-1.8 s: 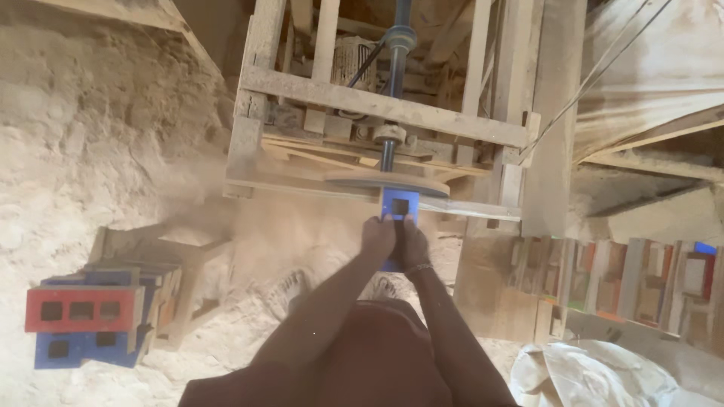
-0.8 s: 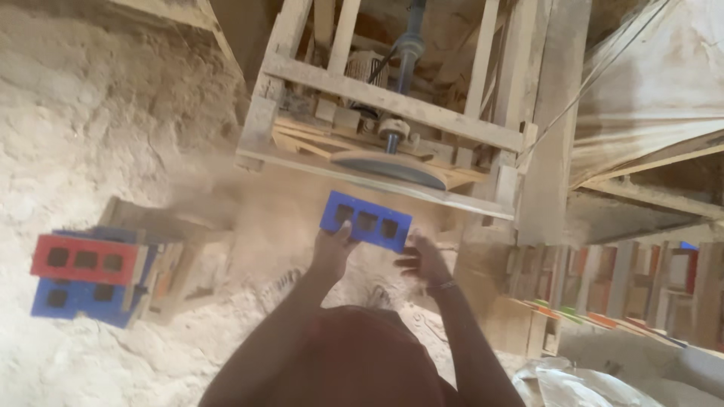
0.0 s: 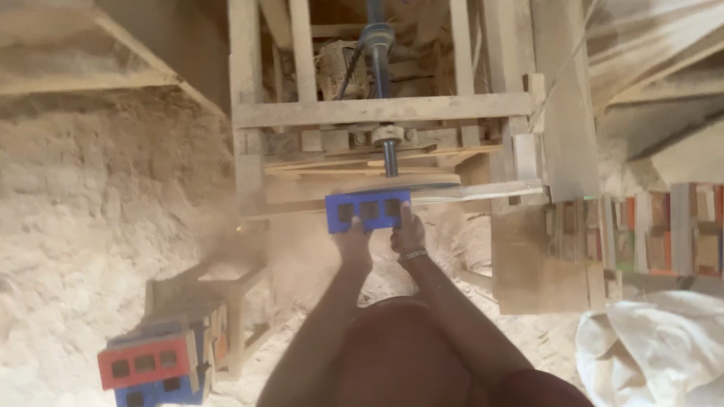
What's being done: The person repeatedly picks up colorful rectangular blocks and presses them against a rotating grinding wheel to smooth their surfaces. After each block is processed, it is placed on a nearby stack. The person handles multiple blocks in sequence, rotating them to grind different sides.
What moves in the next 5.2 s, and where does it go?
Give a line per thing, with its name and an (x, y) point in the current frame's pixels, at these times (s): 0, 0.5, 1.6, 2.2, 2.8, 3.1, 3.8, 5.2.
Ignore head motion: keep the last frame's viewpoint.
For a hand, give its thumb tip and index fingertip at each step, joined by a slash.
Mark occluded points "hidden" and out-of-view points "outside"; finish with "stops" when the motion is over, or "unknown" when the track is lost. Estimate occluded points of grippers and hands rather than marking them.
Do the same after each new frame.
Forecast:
blue block with three square holes: (368, 210) (447, 201) (388, 225) (410, 227) (480, 225) (467, 261) (390, 195) (529, 237)
left hand: (357, 218)/(346, 208) (438, 209)/(427, 198) (374, 216)/(380, 226) (401, 215)/(398, 224) (474, 217)/(462, 221) (468, 266)/(465, 259) (370, 198)/(377, 194) (497, 236)/(505, 247)
right hand: (407, 203)/(399, 221) (490, 194)/(479, 216) (398, 209)/(388, 223) (418, 209)/(416, 220) (485, 213)/(487, 216) (482, 271)/(488, 253) (421, 191)/(407, 190) (598, 252)/(553, 234)

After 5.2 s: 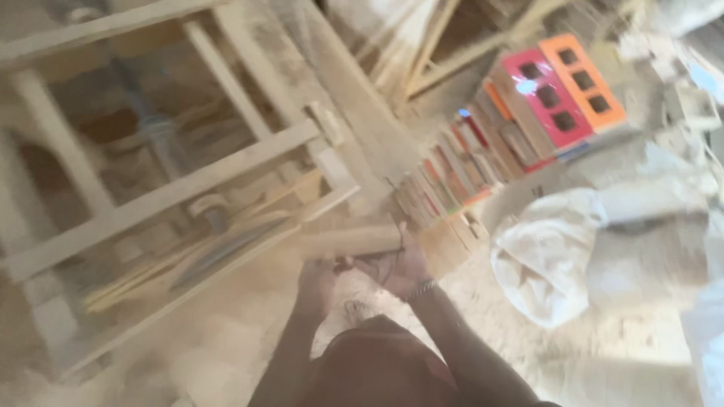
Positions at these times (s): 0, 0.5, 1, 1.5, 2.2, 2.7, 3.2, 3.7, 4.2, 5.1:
blue block with three square holes: (352, 242) (578, 76) (583, 30) hidden hidden hidden hidden hidden hidden hidden
red block with three square holes: outside outside outside outside outside (299, 339) (210, 284) (257, 256) (310, 228) (252, 293)
left hand: (327, 254)/(342, 260) (362, 281)/(361, 273) (305, 367)/(300, 380) outside outside (279, 354)/(290, 344) (205, 296)/(209, 296) (258, 270)/(254, 270) (309, 245)/(314, 247) (237, 285)/(249, 290)
right hand: (405, 226)/(368, 230) (532, 123)/(553, 106) (529, 67)/(557, 45) (341, 311)/(331, 295) (251, 392)/(234, 369) (333, 313)/(321, 305) (246, 258)/(250, 278) (293, 230)/(293, 250) (335, 210)/(334, 214) (254, 274)/(264, 273)

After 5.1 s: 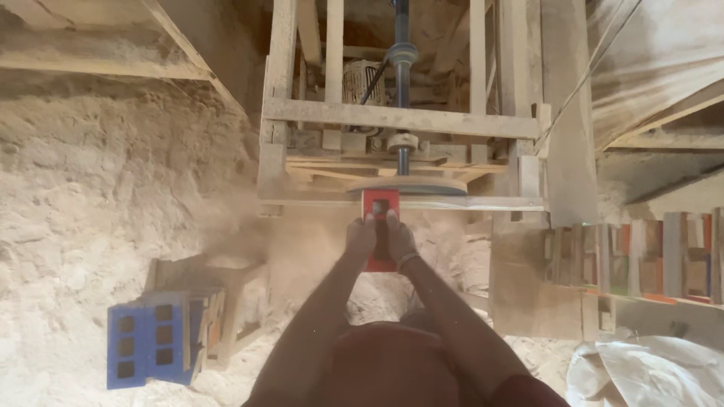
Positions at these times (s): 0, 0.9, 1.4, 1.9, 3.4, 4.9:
red block with three square holes: (380, 230) (462, 227) (402, 259) (347, 205) (431, 277) (465, 232)
left hand: (369, 214)/(370, 224) (453, 212)/(450, 217) (385, 259)/(383, 246) (337, 208)/(332, 201) (423, 273)/(420, 259) (458, 222)/(452, 230)
right hand: (385, 215)/(387, 218) (453, 237)/(469, 209) (447, 251)/(448, 243) (384, 200)/(374, 217) (448, 260)/(446, 252) (455, 244)/(474, 216)

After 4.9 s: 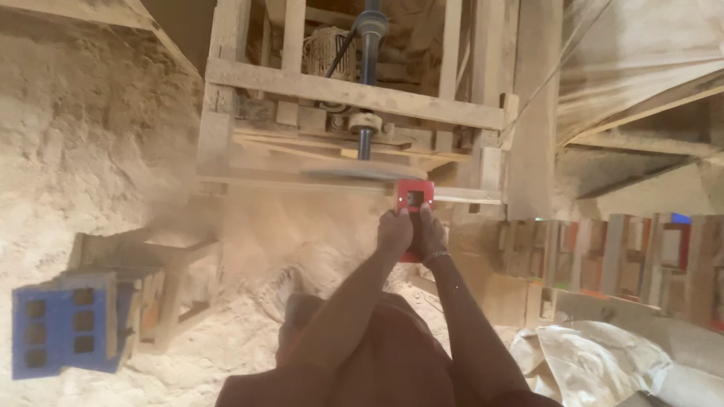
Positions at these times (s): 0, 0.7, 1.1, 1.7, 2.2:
red block with three square holes: (413, 219) (383, 229) (356, 188) (384, 188) (450, 193)
left hand: (406, 209)/(402, 217) (360, 231)/(365, 227) (334, 187)/(344, 187) (370, 188)/(376, 195) (439, 192)/(439, 193)
right hand: (405, 231)/(425, 204) (415, 250)/(436, 236) (393, 189)/(376, 187) (415, 194)/(408, 194) (496, 198)/(477, 191)

